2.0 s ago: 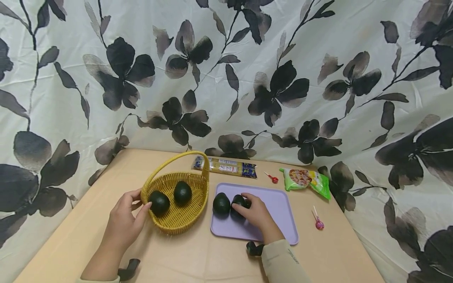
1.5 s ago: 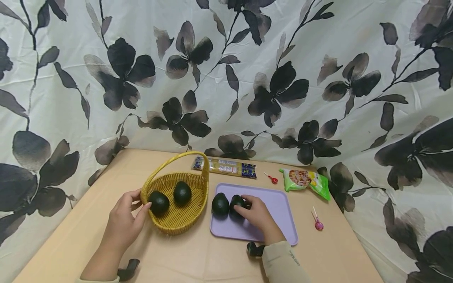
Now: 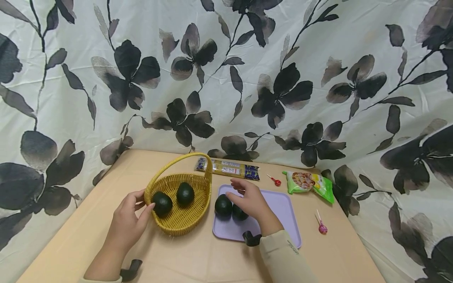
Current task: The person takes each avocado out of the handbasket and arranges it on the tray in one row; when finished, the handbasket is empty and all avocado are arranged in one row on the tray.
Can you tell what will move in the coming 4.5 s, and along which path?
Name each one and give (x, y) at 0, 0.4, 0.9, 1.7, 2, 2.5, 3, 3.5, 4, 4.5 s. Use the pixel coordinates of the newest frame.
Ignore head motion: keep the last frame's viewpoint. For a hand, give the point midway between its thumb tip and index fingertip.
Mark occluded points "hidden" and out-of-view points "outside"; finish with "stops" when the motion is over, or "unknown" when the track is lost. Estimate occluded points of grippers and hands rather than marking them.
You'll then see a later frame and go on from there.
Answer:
right hand: (226, 187) (216, 183) (206, 179) (195, 178) (192, 178) (187, 180) (184, 182) (181, 186) (179, 191) (177, 195)

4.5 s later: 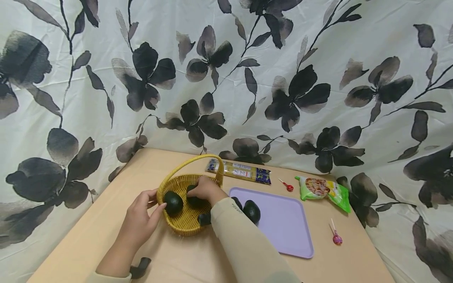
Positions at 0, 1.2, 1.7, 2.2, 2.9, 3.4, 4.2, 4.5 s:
dark green avocado: (195, 197) (197, 191) (200, 189) (202, 187) (208, 188) (215, 191) (227, 190) (235, 188)
right hand: (188, 195) (189, 187) (189, 181) (189, 185) (197, 184) (206, 185) (215, 187) (225, 184)

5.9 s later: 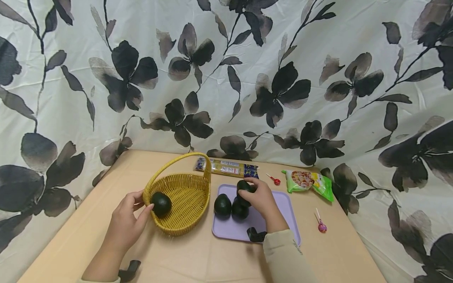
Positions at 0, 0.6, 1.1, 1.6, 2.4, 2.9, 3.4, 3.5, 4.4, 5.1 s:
dark green avocado: (246, 193) (255, 196) (257, 200) (258, 205) (258, 211) stops
right hand: (240, 185) (251, 189) (254, 193) (256, 197) (255, 203) (256, 202) (257, 201) (258, 199) (245, 185) (224, 179)

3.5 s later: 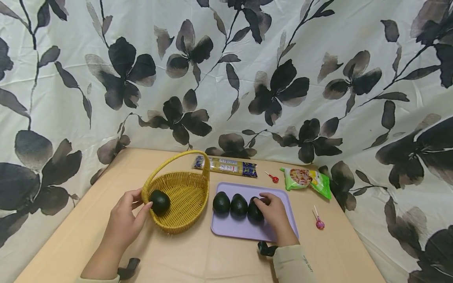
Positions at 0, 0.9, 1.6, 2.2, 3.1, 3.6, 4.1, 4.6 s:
right hand: (256, 197) (243, 183) (222, 177) (209, 176) (194, 174) (180, 176) (168, 183) (156, 190)

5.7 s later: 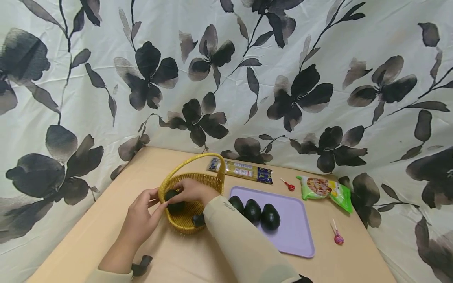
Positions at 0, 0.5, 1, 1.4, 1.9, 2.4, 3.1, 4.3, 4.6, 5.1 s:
dark green avocado: (175, 201) (175, 201) (176, 200) (178, 194) (184, 188) (196, 186) (223, 186) (257, 188) (269, 191) (281, 198)
right hand: (168, 198) (169, 200) (170, 199) (171, 194) (176, 185) (189, 181) (217, 183) (253, 184) (265, 186) (280, 192)

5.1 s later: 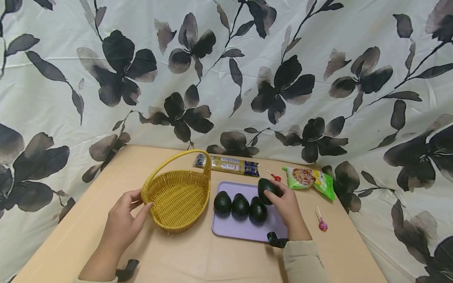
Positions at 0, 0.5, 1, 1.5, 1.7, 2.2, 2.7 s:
dark green avocado: (268, 191) (274, 197) (277, 205) (277, 211) stops
right hand: (266, 185) (273, 192) (276, 199) (276, 205) (275, 205) (275, 205) (281, 204)

